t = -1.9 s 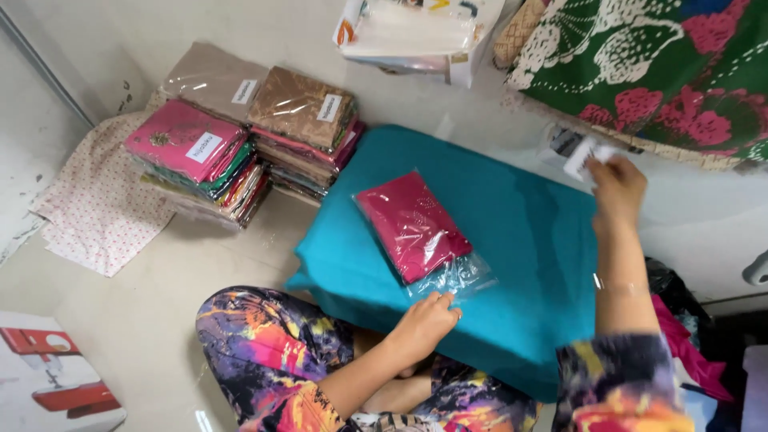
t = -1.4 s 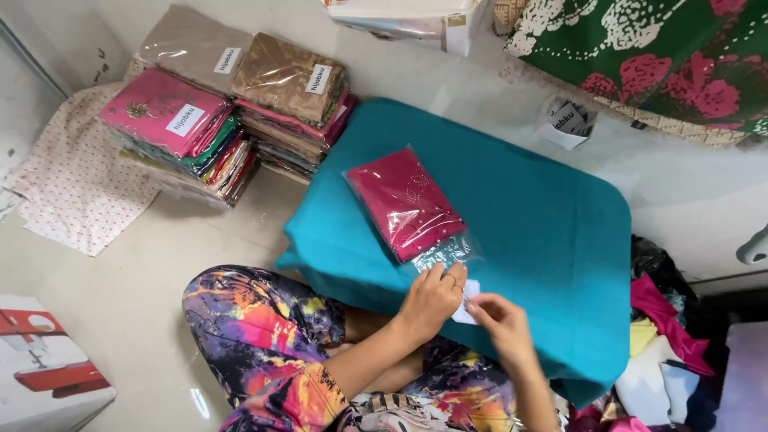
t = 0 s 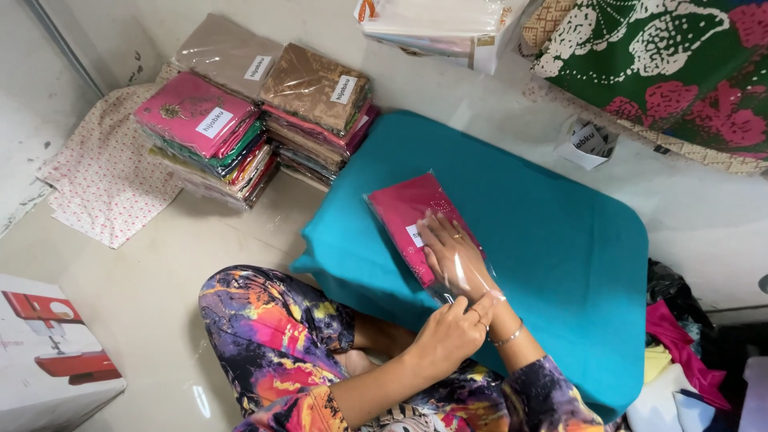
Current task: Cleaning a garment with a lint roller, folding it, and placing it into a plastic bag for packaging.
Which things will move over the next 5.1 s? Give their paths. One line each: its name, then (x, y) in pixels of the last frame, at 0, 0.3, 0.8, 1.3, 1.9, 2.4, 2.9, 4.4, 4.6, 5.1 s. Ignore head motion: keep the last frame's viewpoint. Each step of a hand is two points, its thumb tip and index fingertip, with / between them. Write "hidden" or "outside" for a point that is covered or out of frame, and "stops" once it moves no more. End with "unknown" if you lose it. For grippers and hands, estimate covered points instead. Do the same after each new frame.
white hijabku label card: (418, 234) (430, 240) (425, 219) (411, 205) (421, 212) (421, 214) (422, 210) (420, 203) (421, 202) (415, 197)
left hand: (471, 325)/(483, 305) (472, 323)/(486, 304) (477, 330)/(486, 315) (473, 330)/(488, 309) (419, 231)/(411, 203) (419, 235)/(411, 205) (421, 236)/(412, 206) (424, 239)/(412, 205) (425, 240)/(413, 206) (424, 242)/(418, 209)
right hand: (426, 249)/(422, 224) (434, 272)/(434, 257) (431, 254)/(430, 229) (417, 246)/(416, 220) (421, 254)/(428, 225) (422, 262)/(424, 230) (421, 259)/(431, 223) (426, 247)/(431, 216) (425, 247)/(430, 216) (424, 244)/(424, 210)

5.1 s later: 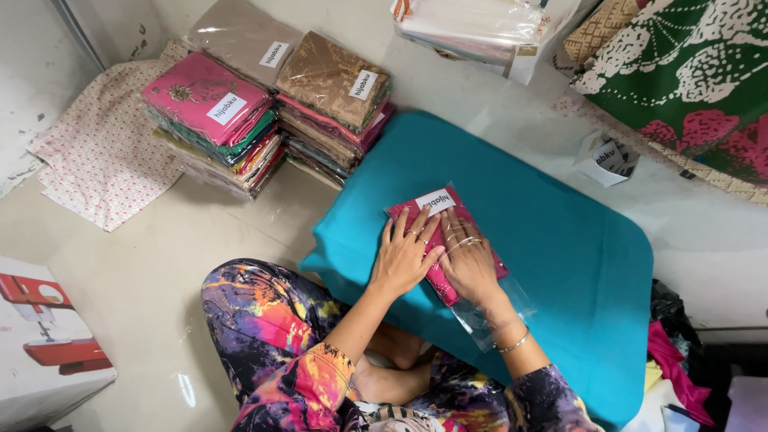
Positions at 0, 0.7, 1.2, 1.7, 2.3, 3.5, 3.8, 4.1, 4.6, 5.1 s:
magenta garment in clear plastic bag: (445, 245) (448, 246) (454, 249) (561, 250) (567, 204) (483, 251) stops
white hijabku label card: (434, 203) (437, 205) (443, 206) (493, 242) hidden hidden hidden hidden hidden hidden
left hand: (442, 250)/(437, 215) (443, 253)/(438, 220) (481, 268)/(497, 245) (575, 234)/(571, 217) (530, 182)/(527, 179) (444, 255)/(437, 257) (446, 253)/(438, 243) (442, 249)/(435, 245) (442, 252)/(439, 247) (446, 253)/(444, 248)
right hand: (440, 252)/(442, 216) (469, 290)/(483, 257) (495, 336)/(498, 298) (559, 341)/(604, 286) (607, 229)/(601, 230) (520, 284)/(542, 259) (464, 243)/(480, 213) (460, 239)/(478, 211) (465, 239)/(476, 214) (463, 238)/(472, 215)

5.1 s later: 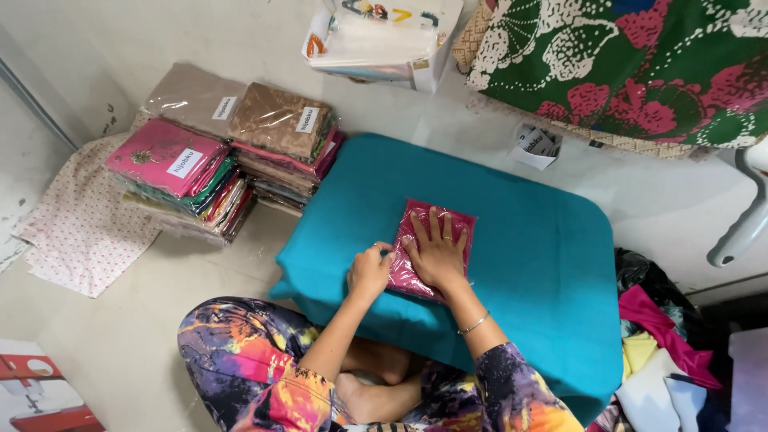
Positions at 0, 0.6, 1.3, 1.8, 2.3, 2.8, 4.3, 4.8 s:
magenta garment in clear plastic bag: (432, 250) (431, 249) (422, 252) (424, 244) (425, 245) (425, 250) (418, 244) (414, 233)
left hand: (394, 255)/(394, 251) (392, 254)/(393, 251) (380, 252)/(385, 246) (380, 252)/(384, 245) (421, 250)/(417, 222) (417, 254)/(414, 226) (416, 251)/(418, 230) (407, 276)/(402, 236)
right hand: (405, 239)/(414, 217) (404, 237)/(413, 217) (419, 232)/(427, 211) (395, 268)/(397, 239) (427, 253)/(429, 225) (426, 247)/(435, 223) (411, 287)/(412, 245) (452, 256)/(451, 247)

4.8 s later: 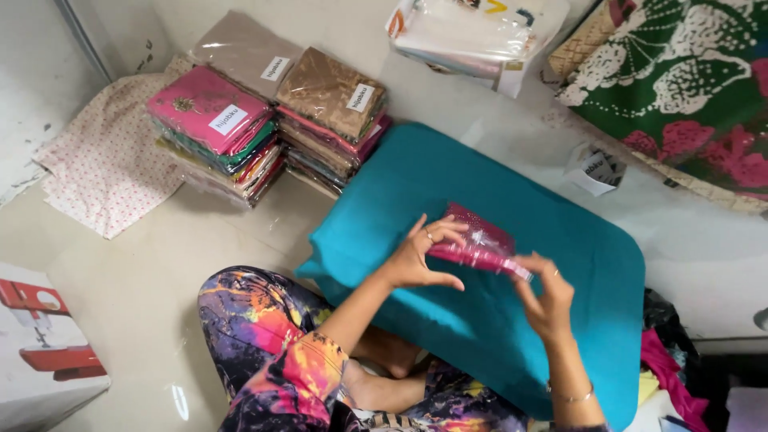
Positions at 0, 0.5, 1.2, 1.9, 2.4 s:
magenta garment in clear plastic bag: (476, 242) (488, 260) (228, 210) (302, 219) (304, 211)
white hijabku label card: hidden (479, 306) (257, 235) (326, 232) (327, 228)
left hand: (463, 286)/(462, 244) (472, 233)/(464, 217) (208, 201)/(201, 200) (272, 210)/(276, 220) (276, 212)/(278, 215)
right hand: (512, 274)/(514, 265) (542, 210)/(533, 211) (476, 282)/(479, 275) (469, 286)/(471, 277) (473, 291)/(475, 285)

